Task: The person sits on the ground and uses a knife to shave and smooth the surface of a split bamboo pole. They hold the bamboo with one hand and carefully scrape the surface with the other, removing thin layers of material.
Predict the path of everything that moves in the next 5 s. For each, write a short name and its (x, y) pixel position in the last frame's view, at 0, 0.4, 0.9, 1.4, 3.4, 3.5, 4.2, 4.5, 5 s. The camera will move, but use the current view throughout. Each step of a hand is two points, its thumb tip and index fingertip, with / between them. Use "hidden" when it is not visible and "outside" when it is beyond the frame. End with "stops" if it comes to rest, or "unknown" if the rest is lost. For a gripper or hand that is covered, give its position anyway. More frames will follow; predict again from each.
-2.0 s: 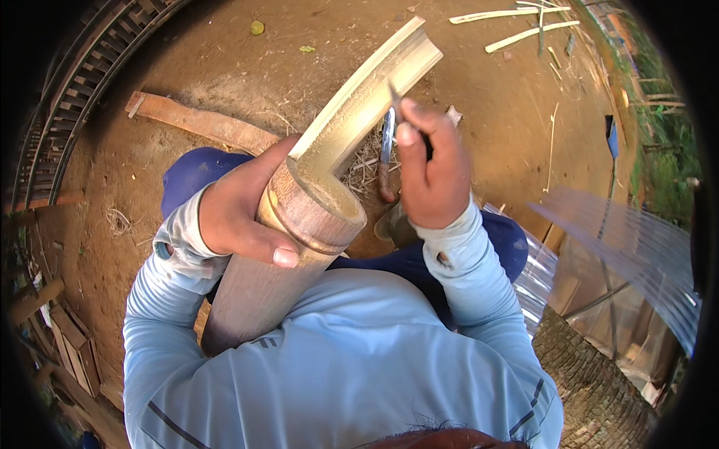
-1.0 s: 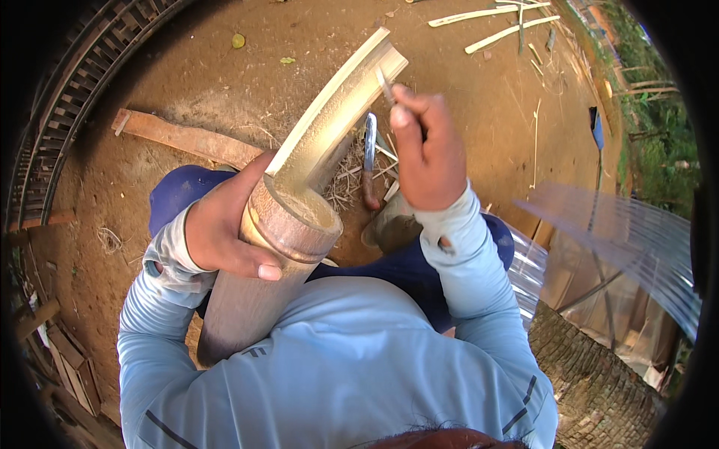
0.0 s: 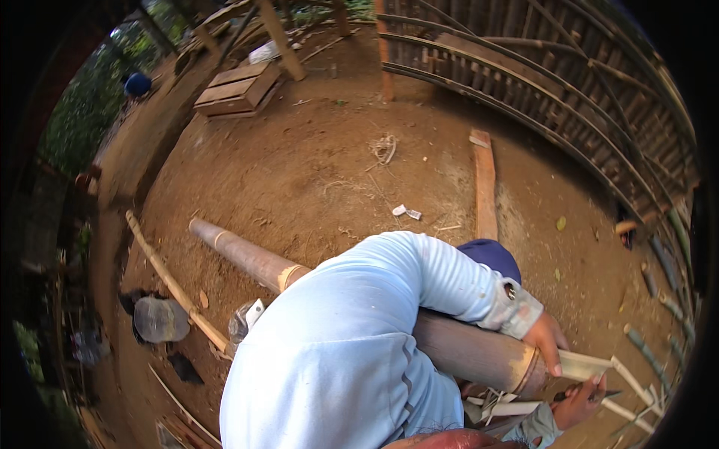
long bamboo pole with a split end: (477, 354) (498, 350) (471, 348) (531, 370) (544, 355) (539, 350) (481, 303) (481, 308) (479, 318)
small knife with a black handle: (590, 395) (591, 385) (535, 394) (537, 400) (606, 240) (593, 235) (475, 264) (471, 268) (462, 283)
left hand: (552, 376)/(553, 374) (575, 376)/(596, 355) (572, 376)/(599, 360) (623, 328)/(593, 370) (598, 261)/(598, 269) (584, 257)/(584, 263) (461, 335)/(475, 261) (461, 342)/(471, 266) (456, 351)/(468, 277)
right hand: (599, 375)/(601, 371) (602, 375)/(603, 366) (539, 388)/(549, 380) (549, 396)/(545, 380) (586, 359)/(605, 334) (576, 365)/(595, 339) (505, 362)/(521, 318) (508, 367)/(522, 332) (498, 378)/(520, 340)

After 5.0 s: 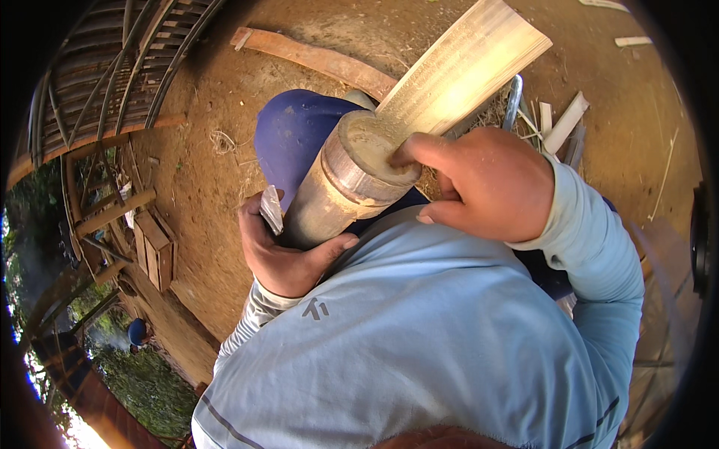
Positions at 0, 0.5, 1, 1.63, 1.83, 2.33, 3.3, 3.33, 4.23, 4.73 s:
long bamboo pole with a split end: (340, 191) (351, 184) (343, 215) (347, 209) (346, 204) (364, 195) (377, 185) (378, 183) (353, 195) (364, 195)
small knife with a black handle: (272, 213) (305, 213) (260, 229) (288, 221) (274, 202) (290, 174) (294, 149) (294, 150) (305, 160) (324, 166)
left hand: (360, 242)/(278, 193) (363, 242)/(292, 193) (311, 227)/(284, 226) (321, 232)/(297, 217) (309, 219)/(284, 202) (328, 212)/(296, 182) (344, 203)/(297, 165) (346, 205)/(299, 165) (357, 220)/(301, 171) (365, 222)/(312, 170)
right hand: (437, 208)/(401, 149) (418, 215)/(409, 155) (397, 213)/(393, 152) (413, 190)/(396, 153) (424, 170)/(403, 132) (435, 155)/(419, 135) (451, 179)/(435, 129) (454, 181)/(439, 133) (434, 119)/(413, 80) (431, 207)/(393, 109)

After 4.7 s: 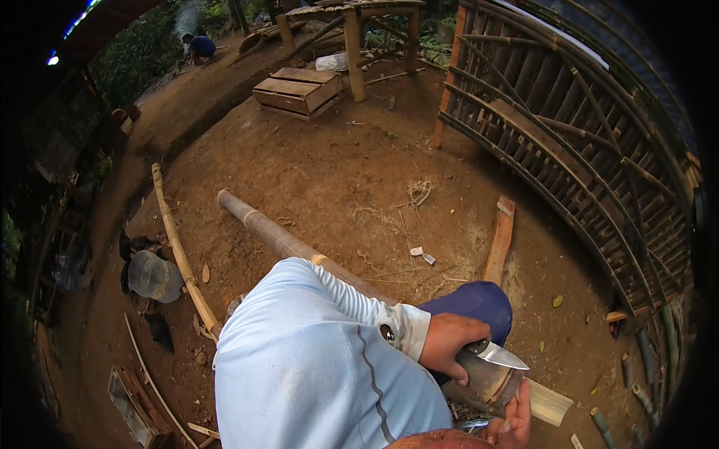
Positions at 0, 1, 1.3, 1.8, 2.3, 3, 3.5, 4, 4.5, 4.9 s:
long bamboo pole with a split end: (477, 379) (479, 375) (481, 372) (482, 369) (484, 372) (471, 371) (473, 368) stops
small knife with a black handle: (492, 354) (494, 345) (494, 344) (494, 339) (488, 345) (439, 334) (443, 330) (445, 327) (449, 323) (458, 315)
left hand: (457, 383)/(483, 343) (459, 381)/(483, 338) (460, 378)/(482, 338) (462, 375)/(484, 333) (458, 379)/(480, 336) (433, 372)/(457, 336) (438, 366)/(461, 333) (439, 367)/(463, 333) (443, 367)/(464, 329) (448, 364)/(467, 323)
right hand: (505, 419)/(520, 379) (493, 417)/(531, 382) (501, 412)/(548, 382) (476, 409)/(526, 381) (492, 414)/(519, 400) (517, 427)/(531, 407) (514, 418)/(539, 392) (534, 433)/(560, 406) (516, 416)/(520, 388) (513, 403)/(516, 378)

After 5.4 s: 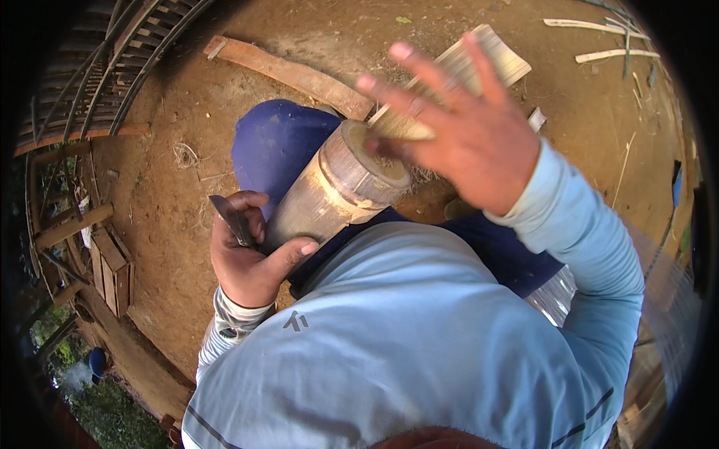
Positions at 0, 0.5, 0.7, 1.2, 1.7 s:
long bamboo pole with a split end: (337, 189) (336, 188) (329, 186) (319, 188) (325, 181)
small knife with a black handle: (235, 222) (229, 218) (223, 203) (223, 197) (227, 195)
left hand: (318, 245)/(262, 199) (316, 242)/(258, 196) (306, 236)/(252, 185) (302, 236)/(250, 180) (307, 235)/(254, 178)
right hand: (423, 145)/(379, 134) (459, 127)/(443, 111) (424, 160)/(404, 134) (340, 122)/(324, 93) (391, 120)/(390, 88)

